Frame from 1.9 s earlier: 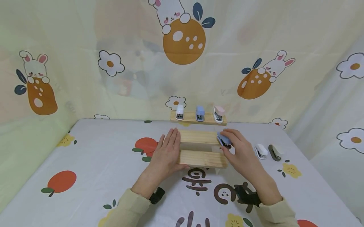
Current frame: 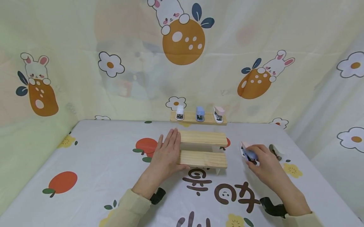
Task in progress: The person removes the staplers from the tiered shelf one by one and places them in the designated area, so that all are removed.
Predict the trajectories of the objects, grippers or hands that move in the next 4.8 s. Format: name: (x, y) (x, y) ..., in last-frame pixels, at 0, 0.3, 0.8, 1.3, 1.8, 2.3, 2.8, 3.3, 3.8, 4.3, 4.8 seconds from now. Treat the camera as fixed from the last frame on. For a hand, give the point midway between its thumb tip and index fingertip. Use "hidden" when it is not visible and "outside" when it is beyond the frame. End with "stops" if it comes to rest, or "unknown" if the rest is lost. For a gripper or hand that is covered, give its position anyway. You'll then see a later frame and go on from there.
blue mini stapler: (250, 156) (249, 160) (249, 163) stops
right hand: (250, 155) (248, 158) (248, 162) (249, 164) (249, 160) (246, 143) (240, 130) (230, 119) (219, 114) stops

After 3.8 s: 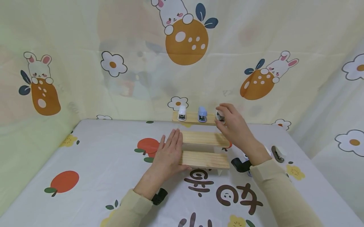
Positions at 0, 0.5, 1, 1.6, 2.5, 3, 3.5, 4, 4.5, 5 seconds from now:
pink mini stapler: (220, 115) (219, 115) (219, 115) (220, 115) (227, 117) (235, 121) (244, 129) (249, 134) (257, 140) (267, 147)
right hand: (221, 115) (220, 113) (221, 114) (221, 113) (227, 114) (235, 118) (243, 124) (247, 129) (256, 135) (265, 141)

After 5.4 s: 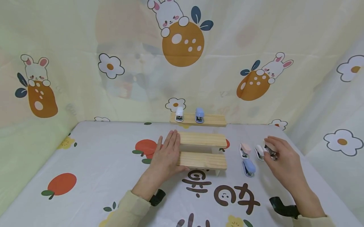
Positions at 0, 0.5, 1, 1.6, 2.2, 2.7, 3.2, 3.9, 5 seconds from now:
pink mini stapler: (271, 152) (272, 158) (269, 162) (266, 165) stops
right hand: (268, 145) (268, 152) (266, 158) (264, 164) (266, 165) (263, 165) (265, 157) (251, 141) (227, 125)

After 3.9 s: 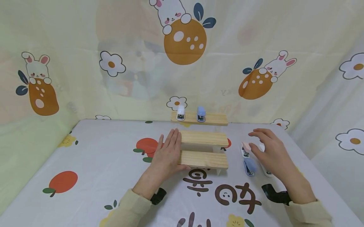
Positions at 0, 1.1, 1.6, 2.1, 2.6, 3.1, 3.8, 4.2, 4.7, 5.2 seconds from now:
blue mini stapler: (201, 114) (201, 114) (201, 114) (201, 114) (200, 116) (200, 116) (201, 116) (201, 117) (207, 117) (213, 118)
right hand: (253, 140) (229, 124) (216, 119) (205, 116) (200, 113) (200, 113) (201, 114) (202, 115) (208, 116) (213, 117)

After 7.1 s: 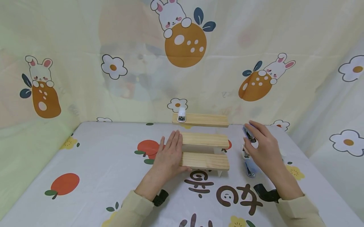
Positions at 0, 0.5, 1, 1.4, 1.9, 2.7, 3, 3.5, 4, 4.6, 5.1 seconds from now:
blue mini stapler: (249, 134) (257, 141) (266, 145) (273, 149) (278, 151) (287, 157) (289, 159) (288, 163) (288, 167) (287, 168) (285, 170)
right hand: (249, 131) (255, 137) (263, 142) (269, 144) (275, 148) (284, 154) (287, 157) (286, 161) (285, 163) (286, 162) (287, 156)

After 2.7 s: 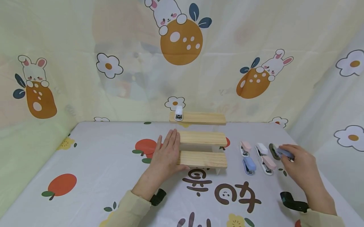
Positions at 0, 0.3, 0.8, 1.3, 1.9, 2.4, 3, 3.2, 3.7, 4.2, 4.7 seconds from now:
blue mini stapler: (285, 154) (287, 156) (286, 160) (286, 164) (285, 165) (282, 167) stops
right hand: (282, 151) (285, 154) (284, 158) (284, 160) (285, 160) (286, 154) (272, 143) (266, 140) (254, 133) (239, 126) (224, 123)

